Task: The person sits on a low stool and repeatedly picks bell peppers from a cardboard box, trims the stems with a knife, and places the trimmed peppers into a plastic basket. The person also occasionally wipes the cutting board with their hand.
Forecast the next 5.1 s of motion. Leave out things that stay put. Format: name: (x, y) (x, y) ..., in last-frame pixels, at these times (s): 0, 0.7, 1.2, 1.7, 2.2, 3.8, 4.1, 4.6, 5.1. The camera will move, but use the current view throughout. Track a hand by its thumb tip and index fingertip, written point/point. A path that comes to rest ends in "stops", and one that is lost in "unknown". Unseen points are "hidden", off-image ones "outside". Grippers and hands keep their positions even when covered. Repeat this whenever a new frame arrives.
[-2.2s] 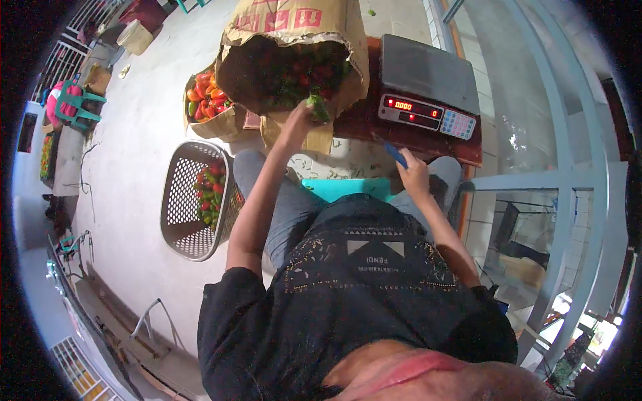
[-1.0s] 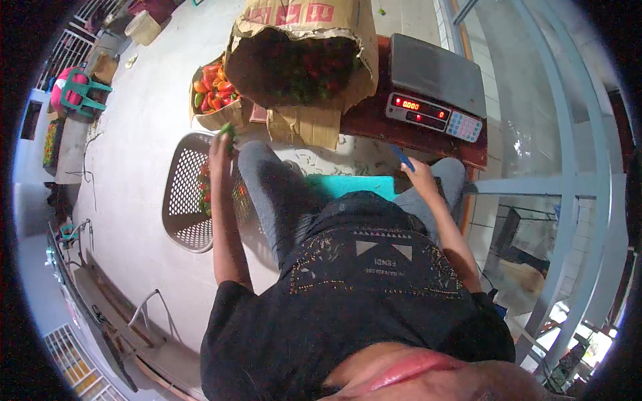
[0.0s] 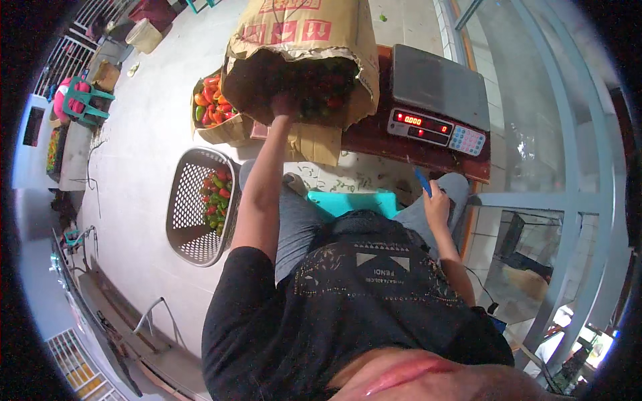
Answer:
blue-handled knife: (420, 176) (375, 155) (356, 152) (406, 171) (434, 175) (371, 148) (366, 151) (368, 152) (415, 159)
long green pepper: hidden (323, 136) (330, 145) (309, 134) (259, 145) hidden hidden hidden hidden
yellowish green pepper: hidden hidden hidden hidden hidden (337, 136) (339, 143) (339, 146) (215, 160)
left hand: (298, 92)/(290, 84) (317, 129)/(325, 128) (320, 138)/(324, 143) (295, 125)/(319, 124) (245, 142)/(256, 135) (323, 127)/(340, 127) (328, 138)/(335, 138) (326, 141)/(332, 143) (217, 156)/(215, 152)
right hand: (425, 189)/(430, 181) (380, 168)/(384, 160) (365, 164)/(366, 156) (405, 178)/(409, 180) (437, 186)/(440, 186) (380, 161)/(383, 151) (374, 164)/(375, 153) (372, 166)/(368, 152) (414, 169)/(416, 174)

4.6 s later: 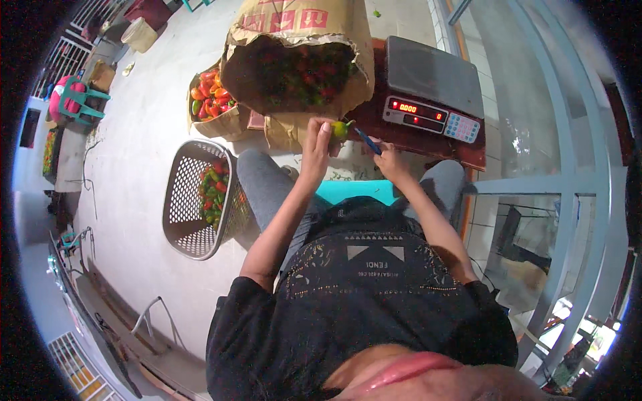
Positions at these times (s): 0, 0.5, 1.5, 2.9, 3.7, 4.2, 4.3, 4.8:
blue-handled knife: (366, 139) (412, 147) (422, 166) (391, 152) (424, 160) (428, 160) (429, 160) (368, 149)
yellowish green pepper: (338, 130) (214, 147) hidden hidden hidden hidden hidden hidden
green pepper: hidden hidden (304, 112) (283, 123) hidden hidden hidden hidden
small green pepper: hidden hidden hidden hidden hidden (297, 100) (301, 108) (314, 118)
left hand: (325, 124)/(331, 128) (216, 144)/(214, 140) (297, 119)/(293, 114) (276, 132)/(282, 121) (308, 105)/(298, 95) (308, 100)/(303, 90) (304, 103)/(303, 96) (321, 122)/(317, 110)
right hand: (370, 153)/(366, 139) (411, 158)/(413, 163) (417, 171)/(421, 165) (391, 161)/(394, 167) (435, 172)/(439, 169) (436, 173)/(439, 169) (436, 172)/(439, 169) (375, 160)/(378, 150)

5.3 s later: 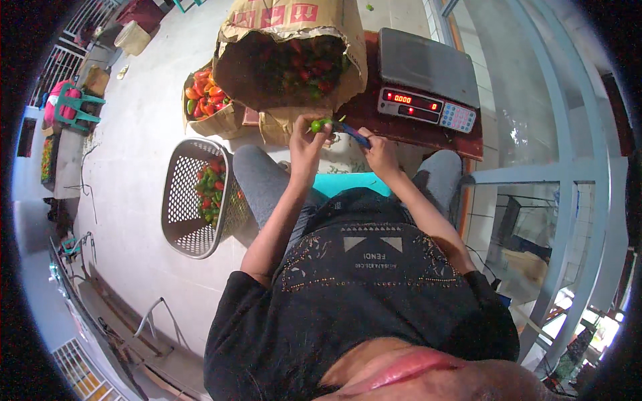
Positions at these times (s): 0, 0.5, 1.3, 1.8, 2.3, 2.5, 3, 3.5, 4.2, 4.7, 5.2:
blue-handled knife: (352, 133) (406, 147) (428, 153) (427, 152) (381, 146) (357, 136) (358, 134) (433, 157) (421, 157) (426, 158) (426, 158)
small green pepper: (319, 125) (278, 115) hidden hidden hidden hidden hidden hidden hidden hidden hidden
light green pepper: hidden hidden hidden (304, 97) (306, 118) (327, 125) (328, 134) (197, 170) hidden hidden hidden
left hand: (328, 127)/(322, 120) (263, 113)/(277, 110) (320, 102)/(314, 89) (305, 100)/(303, 94) (309, 124)/(306, 118) (323, 128)/(322, 129) (317, 133)/(331, 138) (206, 164)/(202, 167) (281, 80)/(274, 74) (294, 92)/(288, 84) (305, 93)/(299, 86)
right hand: (358, 143)/(360, 135) (403, 153)/(405, 157) (433, 165)/(437, 163) (431, 165)/(435, 160) (381, 154)/(383, 144) (367, 148)/(365, 137) (361, 144)/(362, 141) (432, 167)/(436, 168) (427, 169)/(432, 162) (432, 171)/(436, 165) (433, 173)/(438, 165)

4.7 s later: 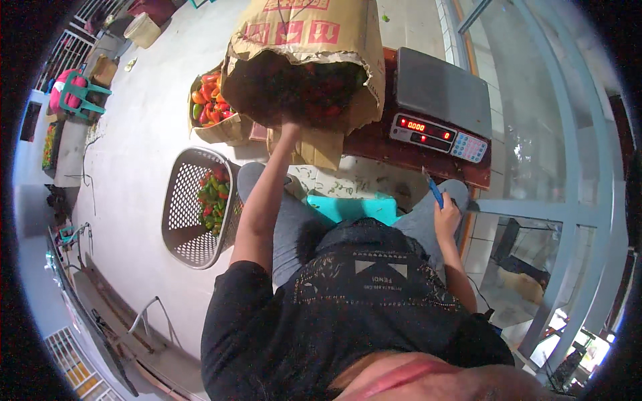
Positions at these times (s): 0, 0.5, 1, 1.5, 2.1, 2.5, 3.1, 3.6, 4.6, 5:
blue-handled knife: (433, 187) (433, 188) (433, 185) (359, 156) (364, 157) (410, 175) (384, 188) (401, 184) (362, 154) (360, 156)
red pepper: hidden hidden hidden (332, 140) (341, 155) (300, 153) hidden hidden hidden hidden
left hand: (304, 108)/(298, 99) (315, 110)/(309, 101) (308, 108)/(309, 103) (319, 123)/(332, 137) (323, 134)/(339, 149) (282, 134)/(307, 143) (210, 170)/(196, 172) (296, 110)/(283, 102) (320, 130)/(337, 143) (329, 136)/(342, 151)
right hand: (438, 201)/(443, 196) (439, 204)/(444, 195) (438, 199)/(442, 196) (368, 169)/(370, 160) (371, 168)/(374, 166) (409, 184)/(409, 188) (394, 195)/(397, 195) (399, 191)/(403, 199) (370, 167)/(372, 160) (373, 170)/(371, 160)

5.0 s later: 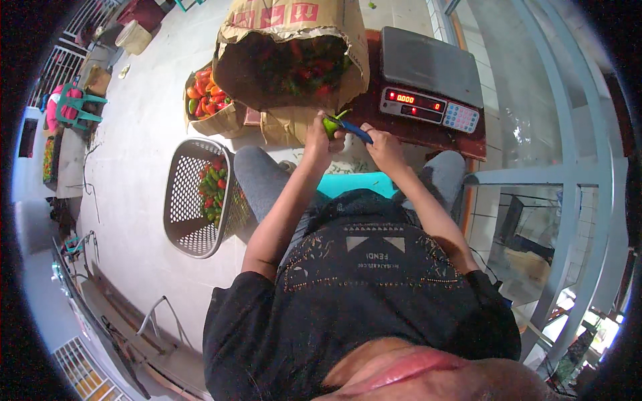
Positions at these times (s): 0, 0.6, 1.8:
blue-handled knife: (352, 128) (403, 139) (380, 139)
green pepper: (331, 125) (208, 151) hidden
left hand: (320, 111)/(334, 124) (199, 142)/(213, 144) (302, 107)/(305, 103)
right hand: (366, 141)/(364, 132) (409, 150)/(413, 151) (382, 147)/(386, 142)

